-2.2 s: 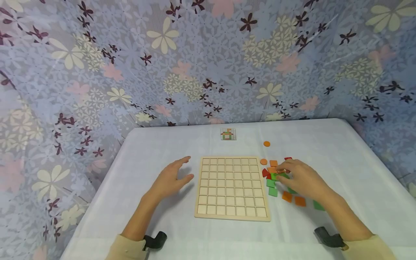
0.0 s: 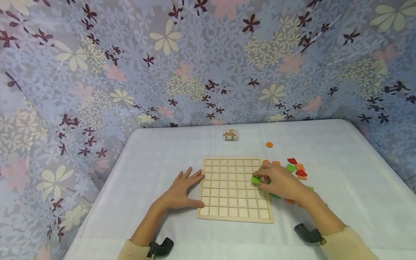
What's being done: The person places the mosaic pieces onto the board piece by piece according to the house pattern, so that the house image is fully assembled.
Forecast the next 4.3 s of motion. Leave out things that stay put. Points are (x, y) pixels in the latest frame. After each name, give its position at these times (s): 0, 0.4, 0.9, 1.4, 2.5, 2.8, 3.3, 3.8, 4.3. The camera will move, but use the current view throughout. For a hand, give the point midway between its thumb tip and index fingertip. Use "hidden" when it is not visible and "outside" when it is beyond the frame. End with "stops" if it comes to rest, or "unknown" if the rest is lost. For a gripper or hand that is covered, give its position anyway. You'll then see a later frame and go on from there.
light green square tile: (256, 181) (250, 182) (238, 184) (232, 185) (222, 189) (220, 191) (218, 191) stops
right hand: (260, 180) (254, 181) (244, 183) (237, 184) (227, 188) (224, 189) (222, 190) stops

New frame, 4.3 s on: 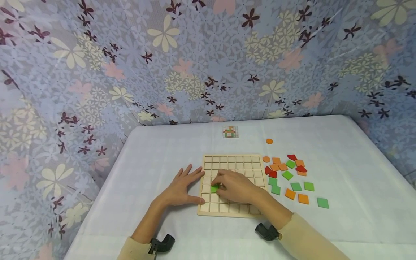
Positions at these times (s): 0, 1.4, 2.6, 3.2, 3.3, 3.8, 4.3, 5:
right hand: (219, 188) (243, 187) (266, 183) (276, 181) stops

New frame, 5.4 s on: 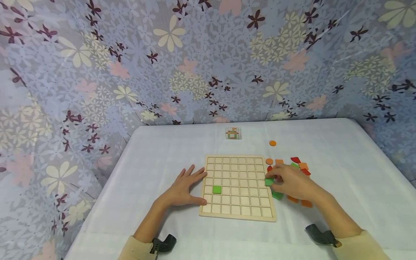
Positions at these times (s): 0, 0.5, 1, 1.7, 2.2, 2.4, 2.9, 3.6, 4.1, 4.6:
teal green square tile: (269, 182) (261, 184) (253, 186) (243, 190) (235, 193) (232, 194) (222, 198) (217, 199) stops
right hand: (273, 182) (264, 184) (256, 186) (246, 190) (239, 193) (235, 195) (225, 198) (221, 199) (226, 198) (240, 197)

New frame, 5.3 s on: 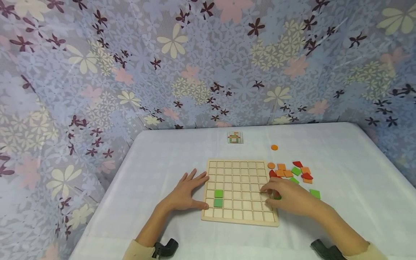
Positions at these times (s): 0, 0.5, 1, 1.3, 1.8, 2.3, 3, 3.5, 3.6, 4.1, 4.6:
teal green square tile: (277, 196) (280, 198) (277, 196) (272, 196) (264, 197) (254, 200) (240, 205) (228, 208) (227, 209) (222, 213) (218, 213)
right hand: (268, 197) (280, 199) (279, 196) (273, 198) (265, 198) (256, 201) (241, 206) (230, 209) (229, 210) (225, 214) (220, 214)

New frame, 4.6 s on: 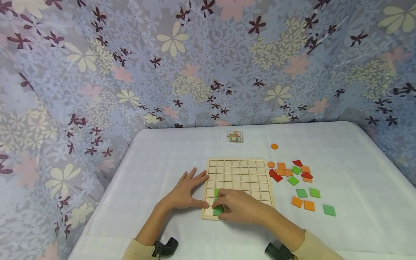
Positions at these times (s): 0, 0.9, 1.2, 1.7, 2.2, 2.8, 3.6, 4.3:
orange square tile: (296, 202) (296, 202) (296, 202) (296, 202) (296, 202) (296, 202) (295, 204) (285, 202)
right hand: (221, 213) (224, 210) (230, 208) (252, 204) (271, 200) (291, 201) (296, 203) (287, 201)

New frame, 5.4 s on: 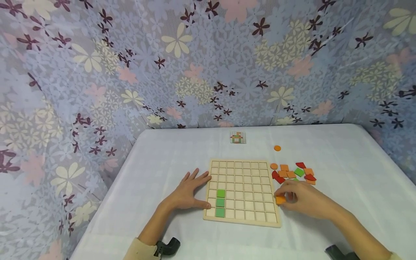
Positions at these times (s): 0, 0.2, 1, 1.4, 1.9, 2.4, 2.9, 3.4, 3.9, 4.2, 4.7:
orange square tile: (280, 200) (278, 200) (262, 204) (258, 206) (251, 209) (244, 209) (233, 210) (230, 212) stops
right hand: (283, 199) (280, 201) (262, 204) (259, 206) (251, 209) (246, 209) (235, 210) (231, 212) (232, 212) (237, 211) (255, 206)

